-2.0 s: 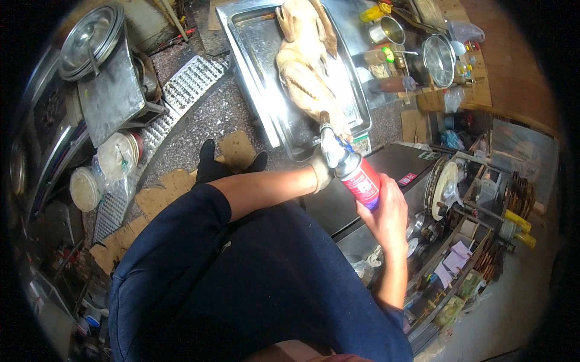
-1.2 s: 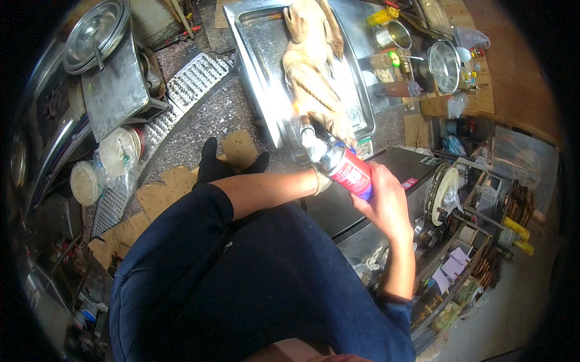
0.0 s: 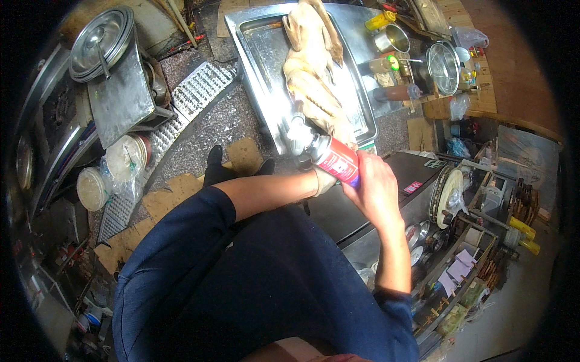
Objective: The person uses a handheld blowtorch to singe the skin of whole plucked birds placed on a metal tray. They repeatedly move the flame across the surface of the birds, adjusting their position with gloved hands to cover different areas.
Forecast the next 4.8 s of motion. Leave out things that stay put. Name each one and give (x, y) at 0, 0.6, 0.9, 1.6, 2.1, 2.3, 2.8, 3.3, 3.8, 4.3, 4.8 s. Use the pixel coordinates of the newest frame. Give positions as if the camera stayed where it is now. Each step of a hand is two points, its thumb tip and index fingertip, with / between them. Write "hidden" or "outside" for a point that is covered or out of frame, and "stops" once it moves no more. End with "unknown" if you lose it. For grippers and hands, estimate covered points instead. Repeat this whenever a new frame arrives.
blowtorch with red gas canister: (333, 157) (336, 159) (344, 166) (338, 155) (347, 159) (353, 157) (342, 158) (331, 163) (304, 166) (277, 159) (303, 181)
whole plucked bird: (314, 97) (314, 96) (315, 96) (309, 96) (307, 96) (306, 97) (302, 101) (307, 110) stops
left hand: (349, 142)/(356, 143) (351, 144)/(357, 144) (351, 148)/(355, 148) (343, 151)/(351, 151) (343, 164)/(345, 166) (335, 167)/(332, 172) (325, 181)/(320, 181) (306, 171)/(302, 172) (159, 152)/(159, 157) (152, 151)/(153, 157) (154, 179)/(152, 179)
right hand: (348, 184)/(360, 153) (351, 185)/(363, 153) (358, 192)/(371, 164) (341, 181)/(358, 155) (339, 184)/(360, 163) (340, 182)/(359, 163) (330, 185)/(348, 166) (319, 189)/(339, 170) (293, 189)/(322, 170) (278, 186)/(300, 165) (298, 203)/(320, 189)

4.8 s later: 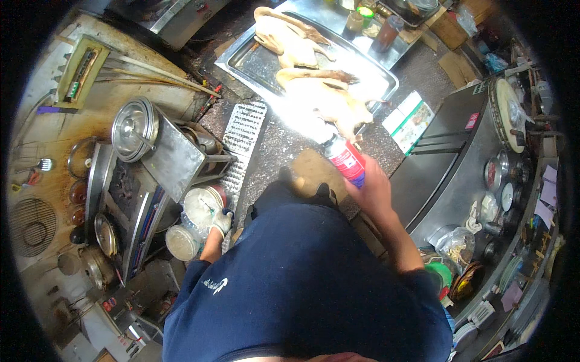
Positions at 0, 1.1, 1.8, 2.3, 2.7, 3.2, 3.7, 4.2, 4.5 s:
blowtorch with red gas canister: (342, 155) (361, 160) (337, 173) (326, 175) (321, 175) (338, 184) (347, 181) (359, 180) (355, 169)
left hand: (231, 213)/(229, 214) (223, 215)/(223, 217) (221, 209)/(220, 210) stops
right hand: (348, 178)/(361, 155) (346, 179)/(364, 168) (330, 194)/(350, 177) (328, 195)/(345, 177) (326, 198)/(342, 177) (338, 205)/(357, 187) (339, 200)/(361, 185) (345, 198)/(367, 186) (341, 189)/(362, 176)

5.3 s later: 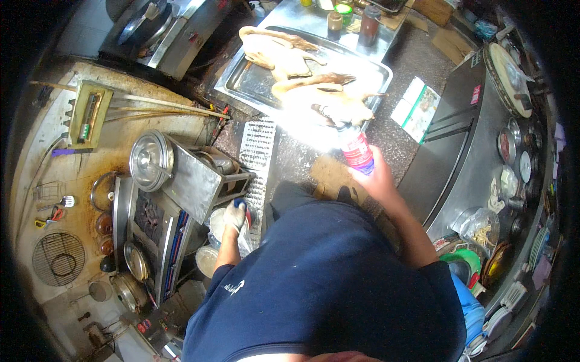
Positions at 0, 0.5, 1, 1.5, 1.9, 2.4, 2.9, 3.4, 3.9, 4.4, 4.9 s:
blowtorch with red gas canister: (354, 148) (342, 156) (342, 167) (371, 171) (377, 160) (371, 122) (353, 86) (344, 79) (333, 59) (350, 55) (345, 59)
whole plucked bird: (320, 100) (320, 100) (330, 106) (324, 103) (316, 93) (316, 95) (312, 99) stops
left hand: (242, 203)/(238, 203) (219, 114)/(219, 109) (310, 87)/(314, 80) (296, 84)/(301, 77) (294, 66)/(295, 65) (282, 85)/(290, 78) (247, 231)/(241, 223) (238, 208)/(233, 206) (277, 237)/(274, 237) (286, 243)/(282, 245) (281, 234)/(276, 234)
right hand: (350, 170)/(364, 148) (342, 182)/(357, 154) (336, 190)/(357, 168) (360, 195)/(383, 175) (364, 184)/(385, 164) (364, 144)/(376, 129) (354, 109)/(358, 93) (343, 99)/(351, 77) (340, 80)/(337, 67) (354, 75)/(348, 64) (350, 79)/(347, 69)

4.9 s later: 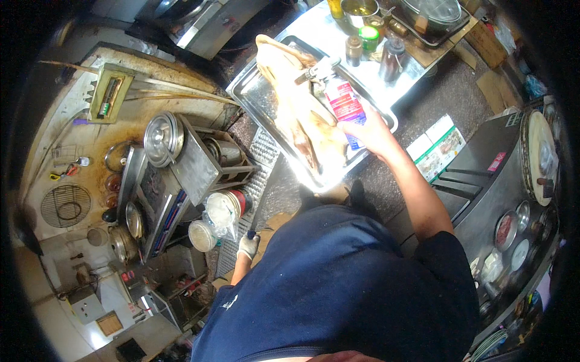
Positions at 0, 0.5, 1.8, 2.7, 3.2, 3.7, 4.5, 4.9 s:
blowtorch with red gas canister: (343, 100) (353, 110) (362, 143) (373, 168) (366, 167) (377, 174) (380, 169) (373, 148)
left hand: (257, 236)/(255, 234) (258, 242)/(255, 242) (257, 238)/(255, 236) (256, 235)/(253, 233) (254, 231)/(251, 228) (254, 237)/(251, 234) (316, 184)/(317, 179) (366, 142)/(364, 136)
right hand: (339, 125)/(343, 110) (348, 134)/(350, 113) (356, 167)/(367, 149) (365, 191)/(381, 170) (359, 189)/(372, 170) (369, 197)/(381, 178) (372, 192)/(381, 175) (371, 172)/(383, 150)

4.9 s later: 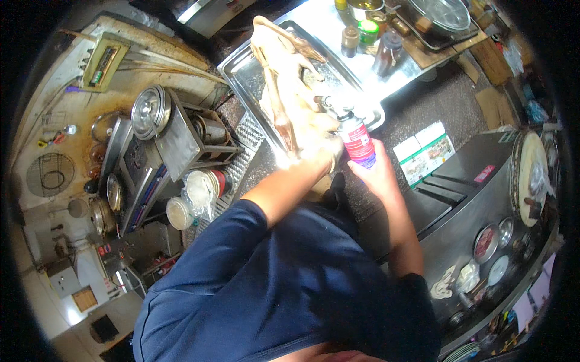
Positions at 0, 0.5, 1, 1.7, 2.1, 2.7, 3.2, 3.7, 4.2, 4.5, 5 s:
blowtorch with red gas canister: (355, 138) (362, 131) (347, 122) (329, 99) (320, 67) (336, 113) (330, 107) (334, 96) (335, 91) (328, 80) (311, 66)
whole plucked bird: (297, 113) (296, 108) (289, 102) (282, 104) (278, 104) (269, 108) (270, 108) (270, 106) (273, 104) (272, 101) (266, 100)
left hand: (350, 133)/(349, 127) (341, 127)/(340, 121) (339, 138)/(341, 132) (332, 141)/(338, 145) (330, 139)/(332, 141) (300, 144)/(306, 141) (300, 140)/(312, 140) (300, 141)/(311, 142) (296, 147)/(305, 146) (299, 146)/(309, 147) (309, 135)/(316, 144)
right hand: (351, 163)/(366, 142) (361, 159)/(372, 135) (348, 149)/(358, 122) (331, 127)/(343, 103) (325, 93)/(337, 73) (332, 139)/(335, 121) (325, 133)/(332, 119) (330, 116)/(332, 105) (334, 107)/(333, 102) (329, 97)/(330, 93) (313, 84)/(314, 78)

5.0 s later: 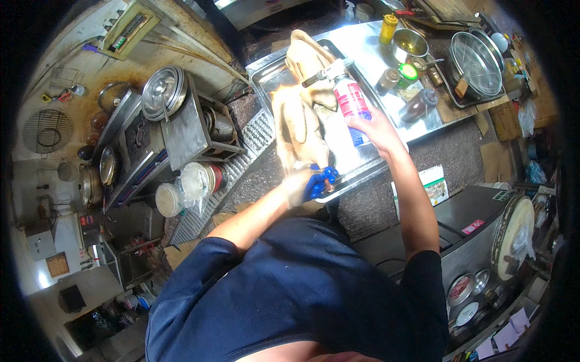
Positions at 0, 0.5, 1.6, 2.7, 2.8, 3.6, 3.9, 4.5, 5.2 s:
blowtorch with red gas canister: (350, 100) (343, 95) (355, 125) (361, 176) (359, 169) (381, 179) (379, 183) (388, 192) (381, 202)
whole plucked bird: (300, 125) (298, 126) (306, 126) (313, 133) (311, 133) (315, 134) (320, 134) (315, 129) (321, 138)
left hand: (329, 167)/(333, 176) (333, 165)/(338, 173) (333, 167)/(331, 164) (305, 153)/(307, 157) (303, 152)/(306, 157) (315, 143)/(318, 154) (319, 143)/(322, 155) (334, 121)/(343, 127) (222, 186)/(226, 189)
right hand: (348, 120)/(348, 113) (340, 117)/(346, 107) (350, 153)/(364, 132) (353, 198)/(372, 177) (351, 191)/(370, 171) (367, 201)/(382, 186) (368, 201)/(377, 191) (374, 206)/(384, 200) (365, 216)/(372, 208)

